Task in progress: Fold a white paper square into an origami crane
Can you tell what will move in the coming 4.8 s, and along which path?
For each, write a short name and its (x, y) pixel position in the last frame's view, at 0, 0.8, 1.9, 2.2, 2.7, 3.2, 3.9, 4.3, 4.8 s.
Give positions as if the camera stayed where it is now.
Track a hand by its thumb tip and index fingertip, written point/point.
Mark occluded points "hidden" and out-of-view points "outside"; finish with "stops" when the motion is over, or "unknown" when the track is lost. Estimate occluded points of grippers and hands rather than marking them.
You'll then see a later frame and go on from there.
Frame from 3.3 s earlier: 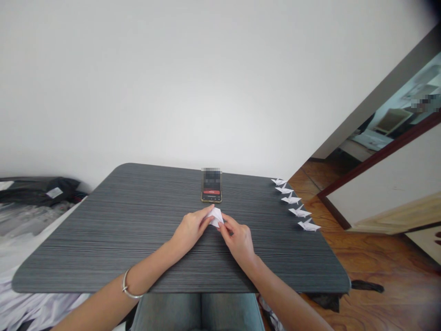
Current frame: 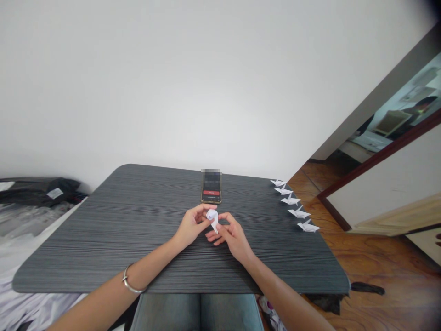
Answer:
partly folded white origami paper: (213, 219) (217, 227) (214, 224) (214, 224) (213, 221) stops
left hand: (215, 219)/(216, 208) (220, 230)/(225, 221) (215, 223)/(221, 215) (215, 221)/(221, 217) (212, 223)/(217, 211) (210, 225)/(217, 214) (210, 223)/(216, 213) (211, 219)/(212, 210) (213, 220)/(217, 212)
right hand: (216, 223)/(217, 222) (224, 228)/(216, 222) (223, 224)/(217, 221) (223, 224)/(217, 221) (223, 225)/(216, 222) (221, 223)/(219, 220) (221, 225)/(218, 219) (223, 224)/(219, 217) (224, 223)/(220, 222)

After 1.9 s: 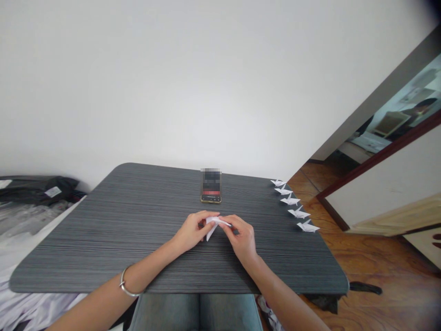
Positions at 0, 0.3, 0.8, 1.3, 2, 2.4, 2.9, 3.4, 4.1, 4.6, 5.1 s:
left hand: (215, 223)/(221, 215) (215, 221)/(221, 217) (212, 223)/(217, 210) (210, 224)/(217, 214) (210, 223)/(216, 213) (211, 219)/(212, 210) (213, 220)/(217, 212) (213, 219)/(215, 214) (214, 221)/(217, 215) (217, 223)/(219, 219) (216, 224)/(218, 220)

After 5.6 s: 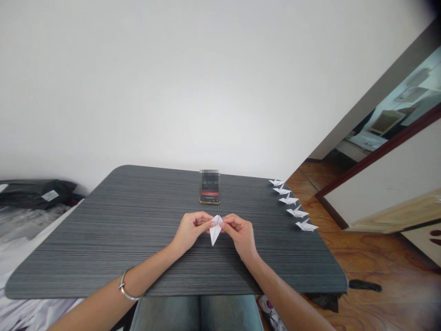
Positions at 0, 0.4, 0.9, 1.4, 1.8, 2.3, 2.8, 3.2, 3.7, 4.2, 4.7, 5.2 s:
partly folded white origami paper: (216, 228) (216, 226) (216, 226) (217, 227) (218, 229) (219, 230) (220, 227) (223, 229) (223, 236) (220, 241) (218, 243) (221, 235)
left hand: (216, 224)/(217, 223) (216, 220)/(214, 219) (217, 222)/(216, 217) (217, 226)/(216, 222) (216, 226)/(216, 218) (218, 228)/(218, 214) (218, 227)/(221, 218) (217, 229)/(221, 219) (218, 230)/(217, 231) (217, 232)/(213, 235) (216, 234)/(213, 237) (215, 231)/(213, 234)
right hand: (220, 225)/(220, 224) (221, 222)/(222, 223) (220, 223)/(221, 223) (217, 227)/(216, 226) (216, 228)/(212, 225) (218, 225)/(216, 228) (222, 224)/(218, 223) (224, 223)/(223, 224) (220, 227)/(220, 230) (219, 234)/(216, 234) (219, 236)/(216, 238) (219, 231)/(220, 225)

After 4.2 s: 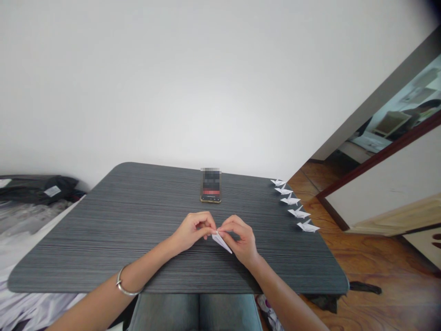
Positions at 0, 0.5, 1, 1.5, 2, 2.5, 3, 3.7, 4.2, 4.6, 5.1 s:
partly folded white origami paper: (220, 240) (219, 242) (222, 234) (218, 229) (215, 230) (217, 231) (216, 235) (216, 236) (215, 241) stops
left hand: (218, 231)/(214, 234) (217, 233)/(213, 236) (216, 230)/(214, 233) (217, 228)/(216, 223) (217, 223)/(214, 218) (223, 233)/(218, 230) (224, 237)/(213, 235) (224, 234)/(210, 236) (223, 239)/(211, 239) (223, 238)/(209, 237) (225, 234)/(216, 239)
right hand: (220, 233)/(216, 233) (220, 235)/(217, 237) (220, 230)/(221, 224) (220, 226)/(224, 226) (219, 223)/(219, 221) (221, 220)/(223, 226) (217, 225)/(219, 229) (222, 220)/(221, 228) (224, 224)/(220, 226) (222, 221)/(220, 223) (223, 220)/(222, 216)

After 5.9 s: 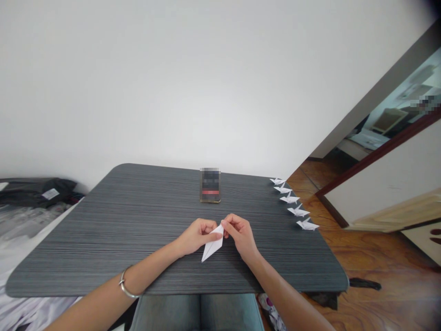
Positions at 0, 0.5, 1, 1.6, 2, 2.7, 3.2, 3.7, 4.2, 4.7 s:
partly folded white origami paper: (214, 242) (212, 244) (214, 239) (215, 235) (216, 232) (218, 222) (220, 220) (219, 223) (219, 222) (216, 219)
left hand: (225, 237)/(214, 240) (223, 237)/(213, 243) (222, 236)/(213, 241) (222, 237)/(217, 238) (221, 229)/(217, 234) (219, 228)/(218, 221) (219, 225)/(218, 221) (218, 229)/(222, 218) (214, 221)/(216, 220) (215, 220)/(217, 214)
right hand: (222, 221)/(224, 231) (214, 229)/(219, 232) (223, 218)/(220, 232) (223, 218)/(225, 233) (227, 215)/(228, 230) (231, 214)/(227, 216) (224, 220)/(225, 214) (223, 222)/(224, 214) (226, 219)/(222, 219) (222, 221)/(218, 224)

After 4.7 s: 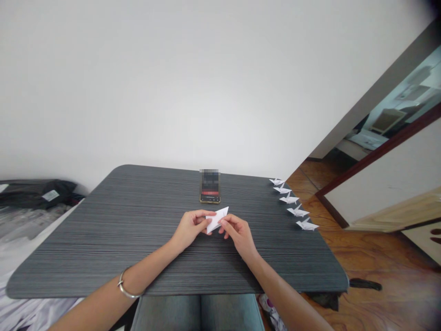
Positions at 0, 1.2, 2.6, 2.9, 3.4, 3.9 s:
left hand: (215, 221)/(217, 215) (213, 223)/(218, 214) (206, 226)/(215, 217) (205, 225)/(212, 216) (212, 225)/(216, 219) (210, 227)/(217, 214)
right hand: (222, 222)/(218, 225) (221, 223)/(219, 216) (215, 229)/(213, 220) (218, 224)/(215, 213) (212, 231)/(215, 216) (216, 228)/(218, 213)

